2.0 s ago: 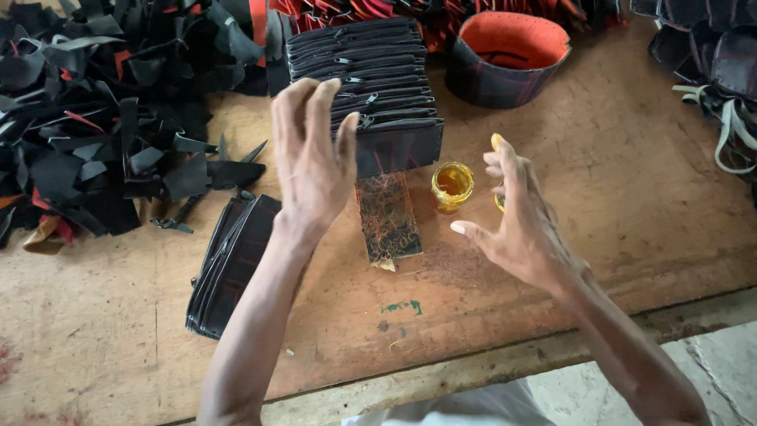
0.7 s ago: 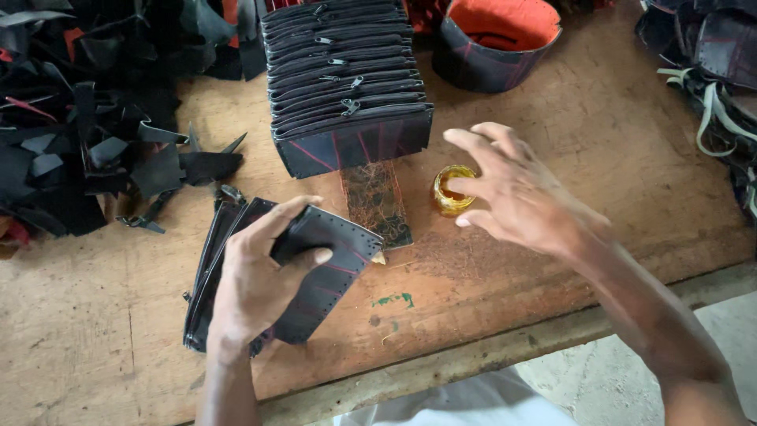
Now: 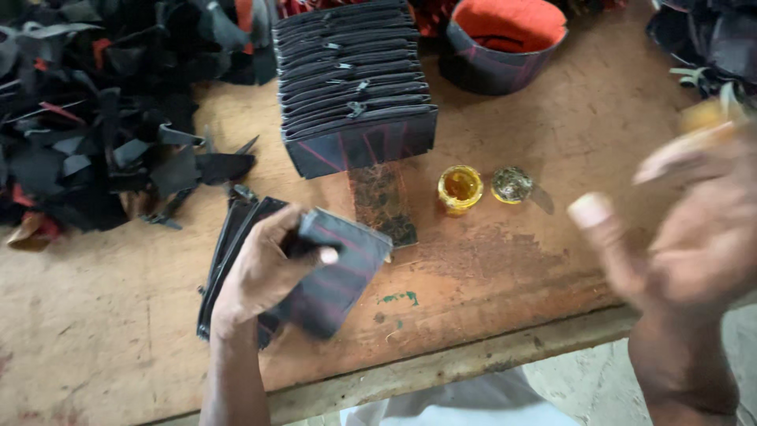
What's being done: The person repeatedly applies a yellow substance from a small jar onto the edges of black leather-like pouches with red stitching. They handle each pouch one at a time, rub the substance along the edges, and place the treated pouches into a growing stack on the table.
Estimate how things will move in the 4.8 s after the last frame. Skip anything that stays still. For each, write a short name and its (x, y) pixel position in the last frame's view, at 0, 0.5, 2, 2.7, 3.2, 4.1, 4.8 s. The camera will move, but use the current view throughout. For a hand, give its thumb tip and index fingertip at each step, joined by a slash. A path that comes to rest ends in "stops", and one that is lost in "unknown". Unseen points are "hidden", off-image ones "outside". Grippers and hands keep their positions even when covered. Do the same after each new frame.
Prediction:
black zip pouch with red stitching: (331, 275) (336, 316) (334, 304) (326, 279) (348, 256) (343, 246) (334, 242)
left hand: (339, 260)/(330, 231) (345, 318)/(358, 278) (348, 304)/(352, 271) (322, 254)/(345, 215) (351, 237)/(373, 207) (361, 218)/(381, 195) (355, 216)/(372, 194)
right hand: (578, 202)/(660, 133) (417, 331)/(386, 242) (394, 275)/(372, 228) (501, 230)/(480, 189) (494, 223)/(477, 187) (416, 307)/(379, 264) (412, 280)/(380, 286)

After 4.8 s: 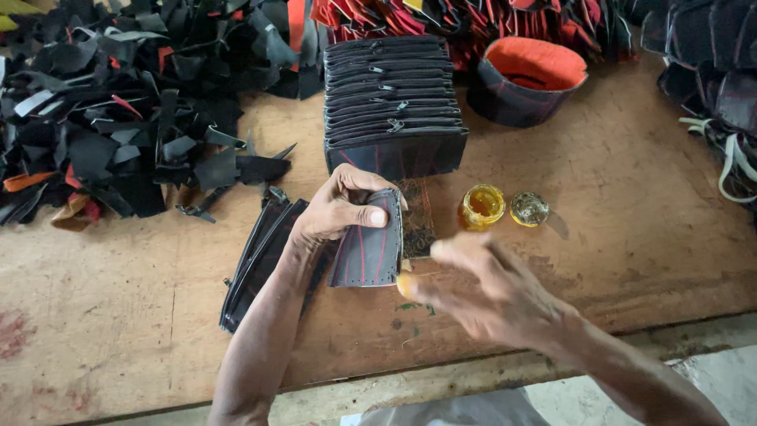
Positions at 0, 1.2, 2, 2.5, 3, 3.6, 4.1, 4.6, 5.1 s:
black zip pouch with red stitching: (368, 243) (370, 274) (372, 267) (370, 267) (366, 259) (368, 257) (364, 258) (408, 241) (393, 229)
left hand: (383, 223)/(397, 205) (409, 256)/(423, 242) (414, 246)/(426, 231) (411, 244)/(422, 227) (405, 238)/(418, 219) (402, 233)/(410, 213) (383, 250)/(391, 222) (400, 258)/(399, 242) (417, 265)/(443, 229)
right hand: (430, 288)/(407, 287) (476, 245)/(442, 237) (474, 235)/(438, 237) (462, 277)/(428, 246) (467, 280)/(423, 258) (489, 284)/(431, 271) (514, 257)/(501, 215) (509, 246)/(493, 212) (533, 286)/(535, 218)

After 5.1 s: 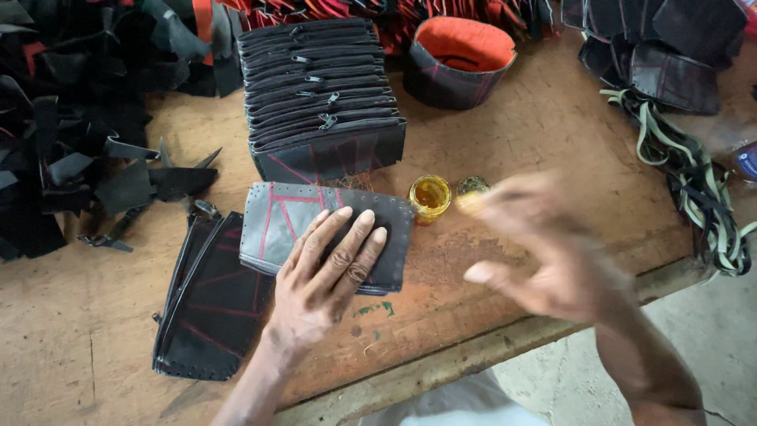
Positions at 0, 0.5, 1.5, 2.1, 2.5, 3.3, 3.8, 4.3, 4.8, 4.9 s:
black zip pouch with red stitching: (326, 237) (324, 240) (314, 239) (309, 238) (306, 236) (305, 237) (323, 242) (338, 252) (352, 299) (352, 299)
left hand: (358, 272)/(380, 232) (357, 274)/(374, 236) (343, 271)/(362, 230) (337, 269)/(354, 226) (338, 266)/(352, 224) (331, 263)/(347, 220) (341, 275)/(346, 231) (331, 263)/(336, 229) (346, 270)/(348, 255) (349, 270)/(350, 254)
right hand: (474, 277)/(470, 210) (437, 281)/(414, 209) (428, 285)/(382, 277) (422, 280)/(382, 272) (418, 277)/(383, 273) (413, 283)/(374, 282) (402, 240)/(393, 188) (403, 293)/(390, 207) (448, 234)/(429, 201) (444, 235)/(426, 200)

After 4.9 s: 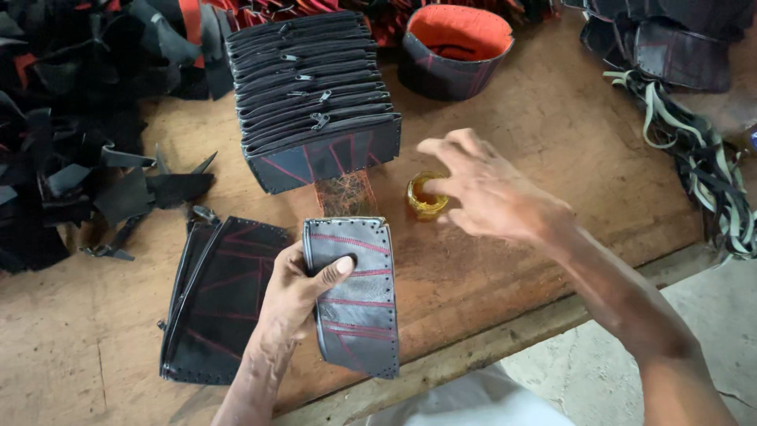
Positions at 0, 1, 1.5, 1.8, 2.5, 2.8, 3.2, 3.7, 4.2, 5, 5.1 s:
black zip pouch with red stitching: (352, 293) (340, 271) (339, 270) (330, 257) (324, 259) (308, 252) (316, 262) (300, 260) (324, 287) (339, 292) (341, 293)
left hand: (347, 265)/(349, 249) (341, 263)/(336, 246) (337, 265)/(330, 244) (326, 264)/(315, 240) (317, 269)/(313, 242) (307, 257)/(299, 232) (337, 285)/(323, 250) (328, 286)/(322, 253) (312, 268)/(300, 241) (335, 263)/(330, 239) (336, 261)/(331, 238)
right hand: (445, 225)/(426, 190) (403, 310)/(384, 211) (427, 206)/(395, 200) (400, 264)/(389, 188) (430, 343)/(365, 211) (423, 309)/(376, 233) (395, 323)/(360, 210) (436, 315)/(348, 243) (393, 282)/(385, 212) (379, 259)/(394, 186) (378, 272)/(403, 203)

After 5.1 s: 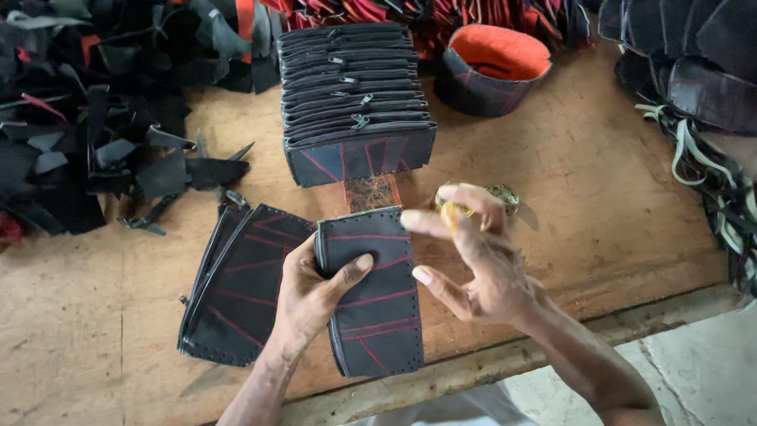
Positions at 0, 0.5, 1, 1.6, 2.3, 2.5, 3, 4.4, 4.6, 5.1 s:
black zip pouch with red stitching: (370, 292) (371, 292) (371, 266) (371, 281) (355, 302) (354, 302) (348, 298) (341, 297) (339, 276) (356, 275)
left hand: (370, 260)/(366, 237) (372, 260)/(370, 238) (344, 254)/(348, 230) (367, 270)/(369, 231) (358, 283)/(356, 229) (356, 283)/(354, 227) (351, 277)/(353, 228) (343, 275)/(348, 225) (333, 263)/(334, 219) (348, 278)/(361, 240)
right hand: (413, 275)/(454, 210) (438, 224)/(498, 149) (486, 254)/(471, 212) (485, 250)/(474, 217) (433, 307)/(421, 204) (433, 302)/(418, 208) (421, 293)/(397, 234) (403, 284)/(377, 249) (433, 289)/(411, 261) (474, 247)/(457, 210)

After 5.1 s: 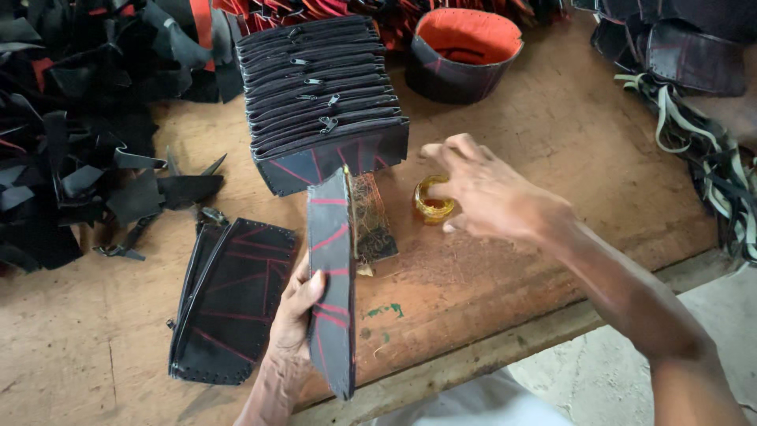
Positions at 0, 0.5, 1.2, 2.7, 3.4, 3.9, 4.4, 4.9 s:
black zip pouch with red stitching: (332, 278) (323, 270) (322, 266) (290, 240) (310, 252) (315, 258) (340, 274) (350, 276)
left hand: (321, 283)/(336, 241) (325, 281)/(322, 226) (322, 281)/(321, 224) (290, 254)/(291, 220) (305, 269)/(310, 223) (312, 276)/(317, 221) (341, 284)/(329, 217) (350, 290)/(337, 222)
right hand: (450, 233)/(430, 198) (470, 224)/(459, 192) (376, 299)/(348, 176) (371, 290)/(327, 297) (371, 260)/(332, 238) (370, 287)/(325, 302) (429, 212)/(391, 191) (451, 197)/(406, 192)

